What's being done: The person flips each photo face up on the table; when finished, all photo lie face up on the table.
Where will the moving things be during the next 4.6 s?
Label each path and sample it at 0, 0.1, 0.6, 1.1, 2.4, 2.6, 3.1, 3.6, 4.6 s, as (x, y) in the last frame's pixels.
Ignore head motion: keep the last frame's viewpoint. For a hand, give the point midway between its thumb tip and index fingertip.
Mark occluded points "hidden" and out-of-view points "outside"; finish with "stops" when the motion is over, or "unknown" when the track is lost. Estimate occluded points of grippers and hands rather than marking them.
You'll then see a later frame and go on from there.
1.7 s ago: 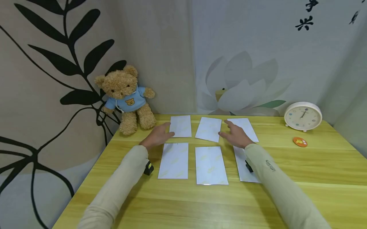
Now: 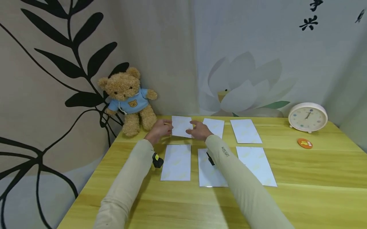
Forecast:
sunflower photo: (182, 127) (183, 126) (184, 125) (186, 128) (185, 128) (184, 131) (183, 139) (181, 132) (181, 130)
left hand: (169, 124) (169, 125) (174, 121) (183, 116) (179, 127) (175, 130) (172, 138) (170, 129) (170, 123)
right hand: (184, 126) (183, 126) (179, 119) (184, 114) (194, 123) (195, 127) (192, 135) (188, 132) (185, 125)

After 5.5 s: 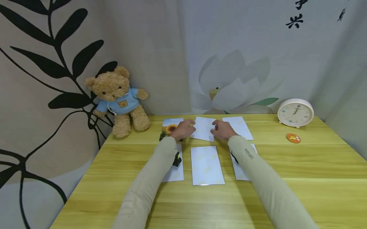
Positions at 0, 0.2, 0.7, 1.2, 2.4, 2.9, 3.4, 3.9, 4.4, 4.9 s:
salad bowl photo: (204, 128) (204, 128) (205, 127) (205, 123) (203, 121) (204, 128) stops
green leaves photo: (239, 128) (239, 128) (239, 128) (239, 128) (239, 128) (239, 128) (239, 128) (239, 128) (235, 127) (233, 122)
left hand: (192, 125) (193, 125) (191, 120) (196, 117) (194, 118) (192, 122) (194, 122) (217, 119) (218, 117) (222, 117)
right hand: (208, 127) (207, 128) (200, 122) (197, 118) (211, 113) (215, 121) (217, 119) (237, 124) (234, 125) (226, 120)

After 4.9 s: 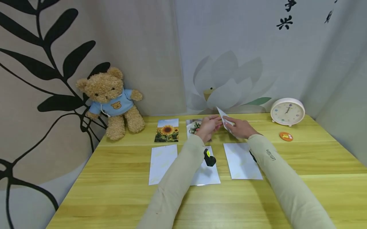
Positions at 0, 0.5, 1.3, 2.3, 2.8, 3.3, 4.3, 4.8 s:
left hand: (216, 117) (224, 114) (220, 119) (217, 120) (186, 122) (153, 137) (150, 152) (148, 154)
right hand: (220, 120) (224, 115) (236, 119) (235, 123) (220, 128) (188, 146) (169, 158) (164, 160)

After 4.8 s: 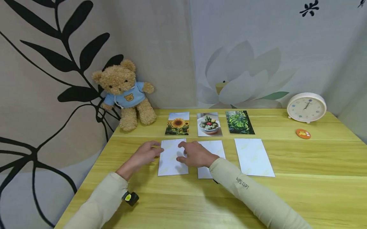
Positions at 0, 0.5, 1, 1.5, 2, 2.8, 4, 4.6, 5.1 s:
fruit tart photo: (173, 156) (174, 153) (176, 148) (178, 147) (176, 147) (177, 146) (175, 154) stops
left hand: (159, 146) (157, 141) (164, 137) (169, 133) (170, 133) (166, 139) (186, 150) (195, 149) (197, 151)
right hand: (174, 152) (168, 149) (165, 144) (170, 139) (171, 135) (183, 139) (195, 153) (210, 156) (215, 154)

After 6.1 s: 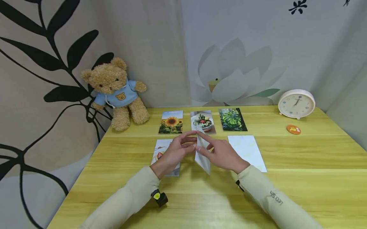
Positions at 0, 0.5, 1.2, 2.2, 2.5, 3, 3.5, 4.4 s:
left hand: (193, 138) (197, 135) (191, 143) (192, 146) (205, 144) (234, 148) (229, 143) (238, 138)
right hand: (193, 140) (199, 133) (215, 136) (216, 142) (223, 145) (247, 152) (239, 148) (238, 135)

